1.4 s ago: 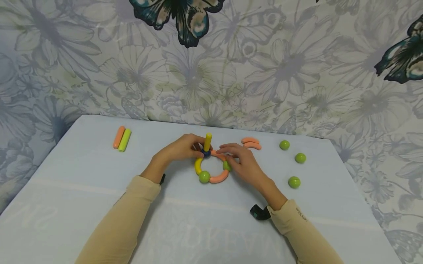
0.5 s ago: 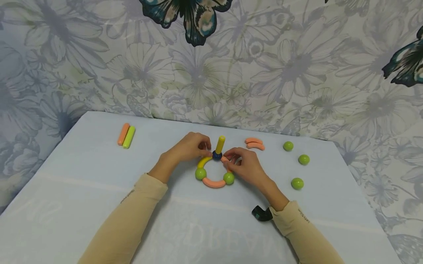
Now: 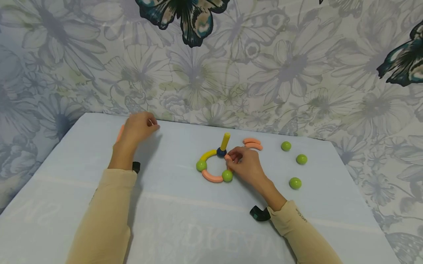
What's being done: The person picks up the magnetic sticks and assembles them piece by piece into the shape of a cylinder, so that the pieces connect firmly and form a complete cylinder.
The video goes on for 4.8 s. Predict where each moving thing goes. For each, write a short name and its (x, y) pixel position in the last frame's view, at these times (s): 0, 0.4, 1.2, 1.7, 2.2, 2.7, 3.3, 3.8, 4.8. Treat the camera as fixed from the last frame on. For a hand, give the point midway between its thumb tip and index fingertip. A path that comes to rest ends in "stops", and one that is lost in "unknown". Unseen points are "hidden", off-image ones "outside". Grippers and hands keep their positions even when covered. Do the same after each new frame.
magnetic ring assembly with yellow post: (216, 164) (218, 163) (217, 163) (219, 161) (219, 162) (220, 161) (218, 158) (211, 159) (218, 150)
straight orange magnetic stick: (121, 133) (122, 135) (155, 123) (198, 142) (206, 148) (207, 151) (207, 138) (207, 134) (225, 127)
left hand: (152, 126) (116, 125) (149, 119) (193, 139) (200, 151) (202, 160) (196, 150) (192, 148) (177, 139)

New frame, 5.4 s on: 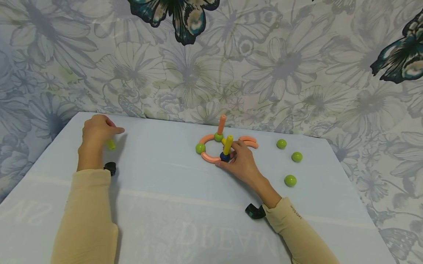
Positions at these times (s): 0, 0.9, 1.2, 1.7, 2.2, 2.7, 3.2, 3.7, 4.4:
magnetic ring assembly with yellow post: (214, 148) (213, 148) (213, 148) (213, 148) (212, 148) (211, 149) (211, 148) (211, 151) (212, 157)
straight orange magnetic stick: (221, 125) (221, 125) (220, 125) (220, 124) (219, 124) (217, 125) (216, 125) (219, 127) (223, 134)
straight lime magnetic stick: (111, 143) (145, 132) (173, 132) (198, 135) (198, 136) (199, 138) (197, 137) (197, 138) (198, 141)
green magnetic ball: (282, 144) (282, 144) (282, 144) (282, 144) (282, 144) (282, 144) (282, 144) (282, 144) (273, 145)
left hand: (112, 131) (141, 128) (169, 129) (194, 137) (195, 146) (199, 151) (196, 153) (195, 154) (197, 157)
right hand: (215, 157) (215, 157) (215, 157) (214, 157) (214, 158) (213, 158) (229, 148) (269, 136) (266, 143)

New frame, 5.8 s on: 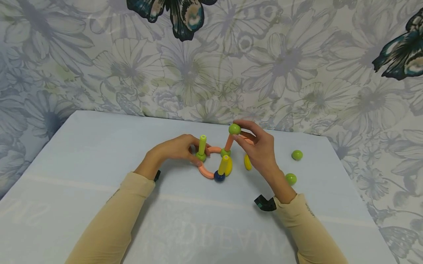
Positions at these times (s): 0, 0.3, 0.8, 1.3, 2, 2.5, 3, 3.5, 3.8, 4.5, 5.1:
magnetic ring assembly with yellow post: (215, 162) (215, 162) (215, 157) (212, 151) (211, 148) (211, 148) (211, 149) (214, 152) stops
straight orange magnetic stick: (229, 142) (229, 142) (226, 135) (221, 128) (217, 125) (218, 125) (218, 126) (221, 128) stops
straight lime magnetic stick: (202, 144) (202, 144) (201, 141) (199, 136) (197, 134) (196, 134) (197, 135) (200, 139) stops
green magnetic ball: (235, 130) (234, 130) (230, 122) (224, 114) (220, 111) (220, 111) (221, 112) (224, 115) stops
green magnetic ball: (297, 155) (297, 155) (297, 155) (297, 155) (297, 155) (297, 153) (285, 134) (251, 131) (237, 134) (231, 138) (231, 138)
left hand: (200, 161) (199, 162) (199, 158) (196, 152) (195, 150) (194, 150) (195, 152) (198, 156) stops
right hand: (230, 130) (229, 129) (248, 119) (281, 119) (292, 144) (289, 151) (277, 134) (245, 130) (232, 134) (234, 133) (240, 160)

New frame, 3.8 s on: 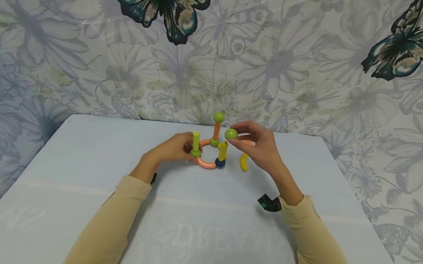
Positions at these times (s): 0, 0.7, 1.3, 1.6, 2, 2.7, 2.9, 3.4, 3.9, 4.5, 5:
curved yellow magnetic stick: (243, 162) (243, 162) (242, 162) (238, 163) (237, 162) (243, 154) (242, 148) (239, 128) (235, 126) (230, 129) (229, 129)
right hand: (226, 135) (229, 134) (235, 160) (233, 164) (234, 164) (237, 154) (236, 148) (233, 124) (230, 121) (225, 124) (224, 124)

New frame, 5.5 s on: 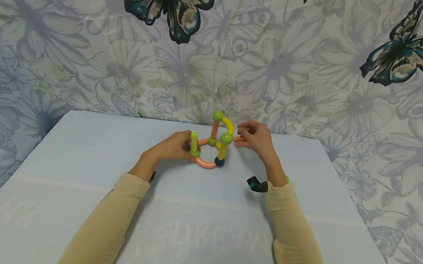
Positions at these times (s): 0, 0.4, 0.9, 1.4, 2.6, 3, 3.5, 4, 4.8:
magnetic ring assembly with yellow post: (208, 153) (207, 151) (208, 151) (208, 151) (205, 150) (201, 155) (198, 157) (201, 156) (201, 155)
straight orange magnetic stick: (215, 130) (212, 128) (213, 128) (213, 127) (204, 124) (196, 128) (192, 132) stops
straight lime magnetic stick: (194, 141) (192, 139) (197, 138) (198, 139) (198, 142) (195, 147) (194, 151) (199, 151) (200, 151)
green magnetic ball: (217, 116) (215, 114) (216, 114) (216, 113) (206, 111) (197, 115) (191, 118) stops
green magnetic ball: (226, 139) (228, 136) (229, 136) (227, 135) (223, 130) (218, 132) (217, 133) (220, 128) (221, 127)
curved yellow magnetic stick: (229, 125) (228, 122) (229, 122) (228, 121) (219, 117) (213, 119) (208, 120) stops
left hand: (192, 157) (191, 153) (192, 155) (191, 157) (184, 147) (190, 138) (188, 142) (188, 143) (188, 146)
right hand: (233, 129) (237, 136) (226, 149) (214, 155) (210, 156) (208, 157) (206, 155) (208, 149) (257, 159)

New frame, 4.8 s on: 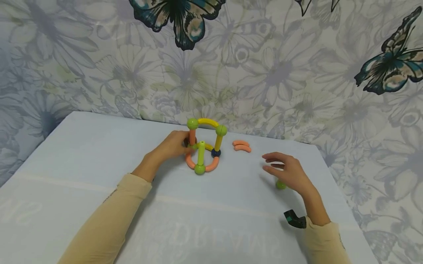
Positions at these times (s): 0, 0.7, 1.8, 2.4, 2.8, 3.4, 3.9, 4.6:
green magnetic ball: (281, 184) (281, 182) (246, 148) (210, 131) (205, 134) (204, 141) stops
right hand: (257, 162) (273, 179) (242, 147) (205, 130) (198, 135) (197, 142) (195, 143) (237, 129)

